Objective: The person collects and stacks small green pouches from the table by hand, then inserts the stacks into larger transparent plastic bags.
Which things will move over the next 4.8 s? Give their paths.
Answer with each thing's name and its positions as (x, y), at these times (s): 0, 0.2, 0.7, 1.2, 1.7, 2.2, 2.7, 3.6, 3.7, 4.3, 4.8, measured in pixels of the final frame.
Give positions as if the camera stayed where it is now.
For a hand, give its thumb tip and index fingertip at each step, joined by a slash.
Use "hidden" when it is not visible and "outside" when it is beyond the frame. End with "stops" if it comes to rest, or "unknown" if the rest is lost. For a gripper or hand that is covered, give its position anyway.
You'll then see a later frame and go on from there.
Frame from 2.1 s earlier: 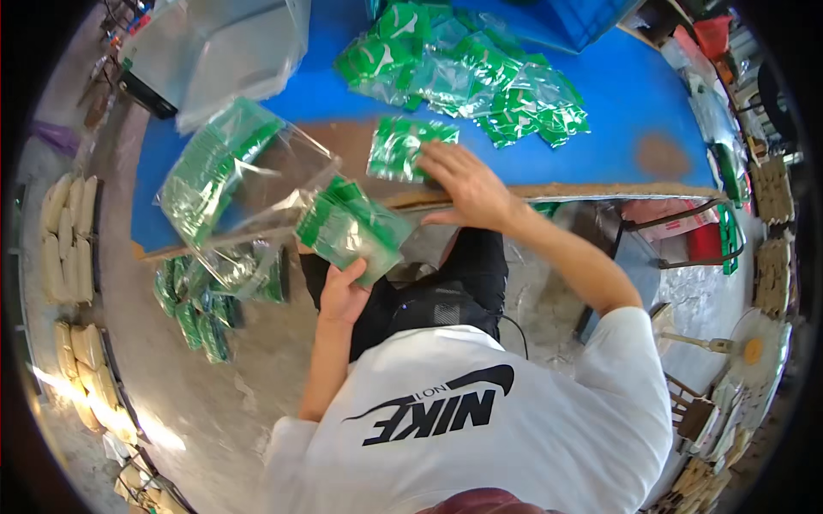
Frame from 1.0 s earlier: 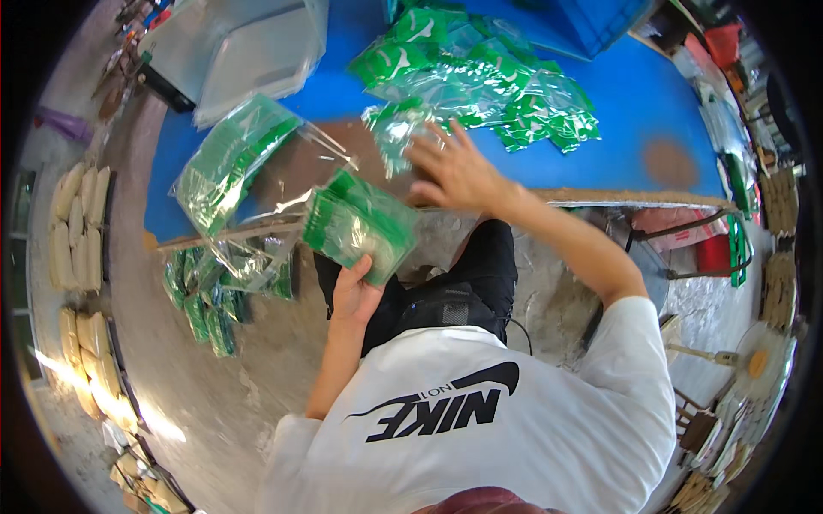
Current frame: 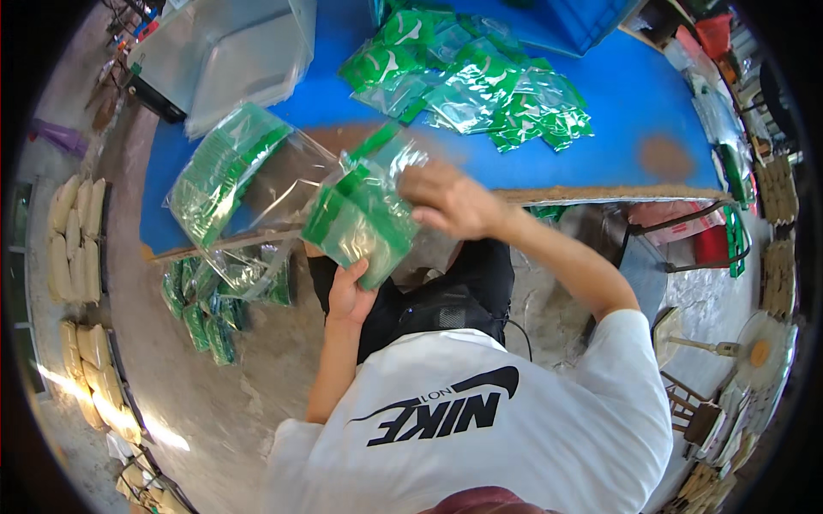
stack of green pouches: (360, 225) (365, 220) (354, 234) (348, 237) (355, 227) (347, 230) (358, 235) (355, 238) (361, 241) (345, 237) (356, 232)
left hand: (363, 260)/(364, 232) (363, 257)/(363, 230) (352, 272)/(355, 241) (336, 281)/(343, 248) (354, 265)/(355, 236) (343, 267)/(345, 237) (352, 264)/(358, 236) (349, 274)/(353, 246) (352, 275)/(359, 247) (344, 276)/(344, 247) (353, 272)/(359, 245)
right hand: (416, 219)/(400, 189) (418, 127)/(434, 95) (367, 129)/(382, 98) (413, 223)/(397, 220) (412, 141)/(423, 109) (425, 225)/(408, 177) (436, 235)/(388, 236) (407, 145)/(409, 113) (421, 140)/(417, 114) (386, 186)/(390, 152) (415, 125)/(421, 91)

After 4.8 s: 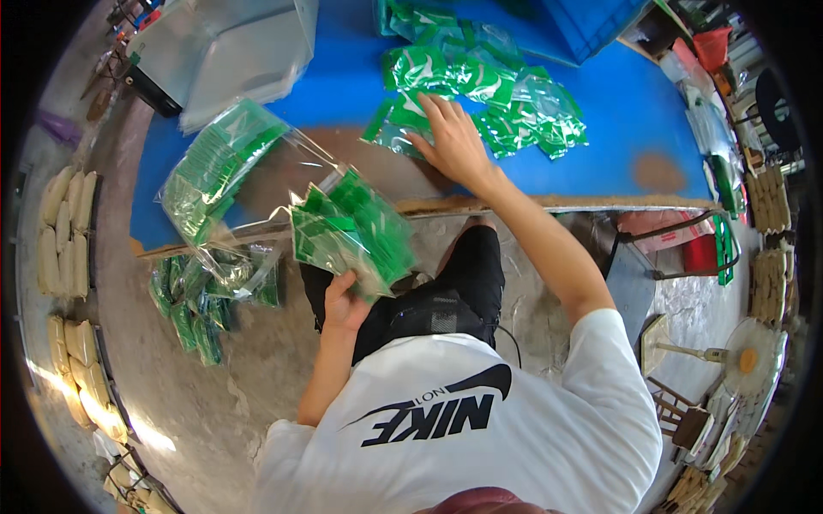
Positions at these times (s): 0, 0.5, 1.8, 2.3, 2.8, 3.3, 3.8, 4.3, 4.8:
stack of green pouches: (351, 234) (349, 225) (359, 234) (362, 218) (361, 215) (347, 222) (375, 136) (372, 145) (380, 138)
left hand: (348, 274)/(353, 247) (343, 255)/(355, 233) (350, 270)/(354, 246) (365, 248)/(362, 227) (369, 249)/(365, 226) (368, 255)/(356, 229) (385, 170)/(363, 124) (383, 165)/(330, 99) (396, 186)/(355, 112)
right hand: (416, 129)/(424, 96) (416, 188)/(410, 177) (435, 150)/(453, 109) (454, 82)/(471, 70) (452, 88)/(466, 67) (363, 238)/(386, 161) (386, 191)/(410, 114) (386, 190)/(400, 112) (396, 190)/(404, 121)

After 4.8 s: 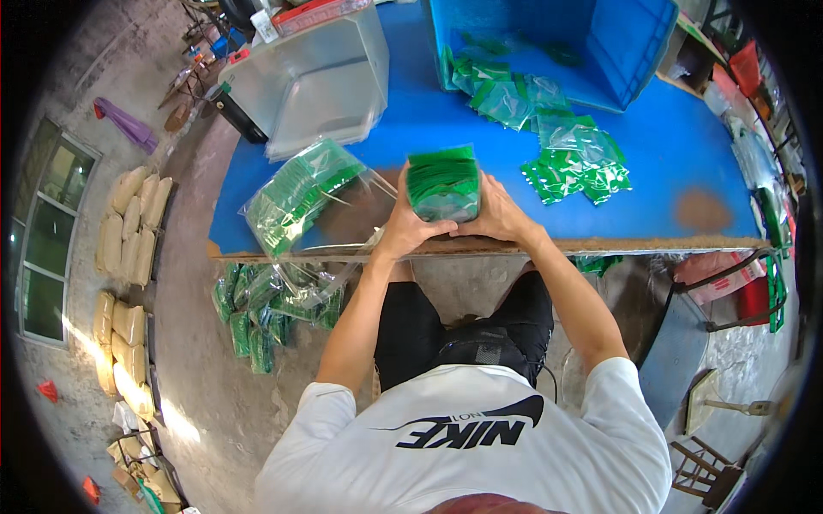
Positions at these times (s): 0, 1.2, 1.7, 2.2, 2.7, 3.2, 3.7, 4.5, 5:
stack of green pouches: (444, 184) (424, 230) (443, 245) (473, 192) (385, 255) (359, 167) (361, 185) (375, 174) (390, 171)
large clear bag of green pouches: (312, 206) (312, 206) (312, 206) (313, 202) (312, 197) (321, 212) (338, 215) (375, 210) (390, 216)
left hand: (456, 227)/(423, 159) (419, 261)/(433, 221) (425, 257)/(413, 225) (312, 266)/(320, 224) (317, 219)/(315, 212) (369, 191)/(369, 191) (413, 201)/(405, 192) (320, 199)/(318, 178) (355, 224)/(336, 169)
right hand: (455, 230)/(465, 170) (471, 221)/(411, 246) (450, 268)/(481, 191) (474, 221)/(526, 163) (393, 243)/(381, 230) (354, 170)/(371, 167) (376, 184)/(372, 177) (382, 198)/(411, 172) (399, 252)/(407, 205)

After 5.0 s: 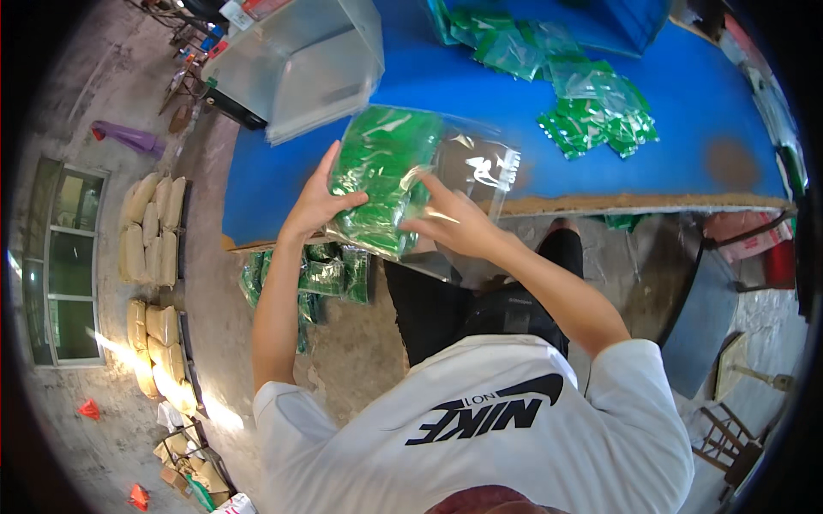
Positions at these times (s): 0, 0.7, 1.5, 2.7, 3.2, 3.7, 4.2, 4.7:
stack of green pouches: (396, 136) (425, 125) (418, 122) (465, 143) (464, 140) (467, 106) (472, 131) (474, 131)
large clear bag of green pouches: (401, 184) (401, 165) (395, 169) (433, 180) (420, 180) (399, 113) (411, 135) (416, 131)
left hand: (366, 197)/(339, 142) (365, 241)/(323, 223) (369, 285)/(357, 281) (327, 217)/(325, 210) (367, 252)/(373, 247) (259, 108)/(270, 103) (278, 124)/(291, 120) (288, 125)/(300, 122)
right hand: (415, 222)/(419, 170) (398, 224)/(396, 216) (382, 282)/(380, 276) (540, 219)/(529, 207) (530, 205)/(527, 197) (509, 9)/(506, 11) (516, 44)/(515, 47) (489, 34)/(493, 19)

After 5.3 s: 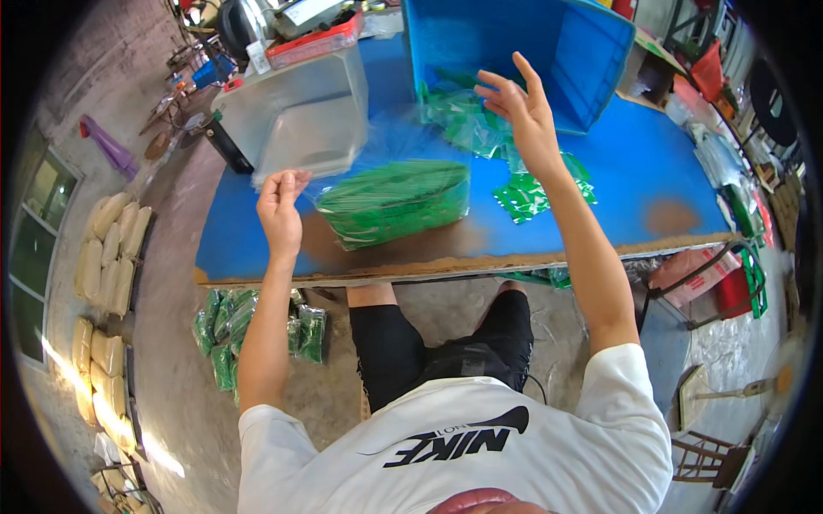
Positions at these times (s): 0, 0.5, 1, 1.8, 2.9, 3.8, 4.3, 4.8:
stack of green pouches: (441, 190) (446, 190) (445, 181) (443, 231) (448, 256) hidden hidden hidden
large clear bag of green pouches: (392, 193) (395, 191) (399, 185) (401, 237) (419, 282) hidden hidden hidden
pile of loose green pouches: (540, 186) (540, 186) (540, 186) (540, 186) (540, 186) (516, 187) (473, 188) (471, 183)
left hand: (287, 175)/(297, 175) (297, 169)/(305, 171) (292, 139)/(301, 144) (320, 242)/(324, 263) (358, 296)/(369, 294) (266, 309)/(303, 297) (428, 305)/(438, 304) (403, 295)/(386, 277)
right hand: (506, 84)/(504, 61) (472, 120)/(459, 119) (472, 89)/(470, 96) (467, 221)/(475, 237) (453, 196)/(451, 222) (520, 194)/(542, 174) (434, 226)/(455, 186) (414, 274)/(411, 263)

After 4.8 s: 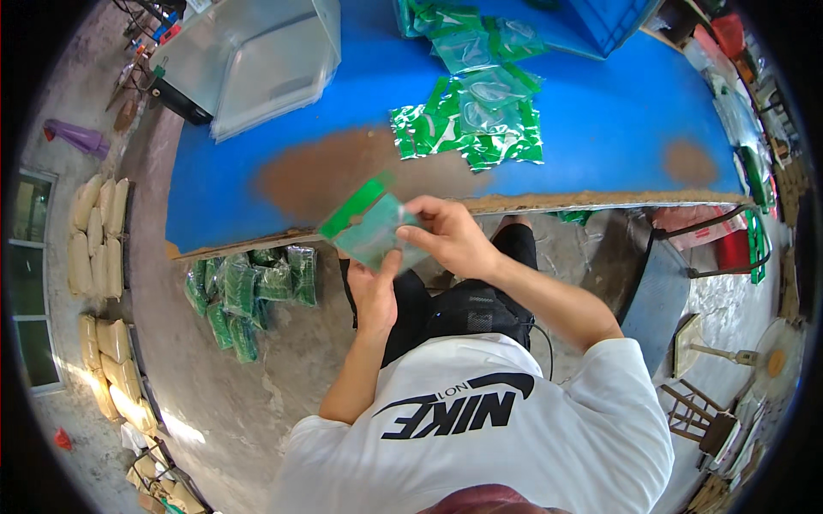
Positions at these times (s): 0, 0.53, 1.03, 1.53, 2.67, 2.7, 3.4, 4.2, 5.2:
stack of green pouches: (369, 225) (383, 234) (369, 242) (376, 255) (372, 255) (371, 257) (368, 237) (393, 239) (388, 249)
left hand: (394, 249)/(372, 227) (382, 265)/(372, 249) (379, 262)/(375, 242) (395, 273)/(381, 242) (383, 282)/(379, 253) (383, 285)/(383, 255) (375, 277)/(365, 245) (390, 276)/(388, 245) (370, 296)/(384, 262)
right hand: (405, 224)/(400, 211) (416, 214)/(416, 203) (427, 221)/(437, 198) (469, 232)/(459, 190) (465, 225)/(471, 191) (465, 232)/(465, 205) (409, 235)/(402, 223) (440, 202)/(459, 148) (472, 195)/(470, 180)

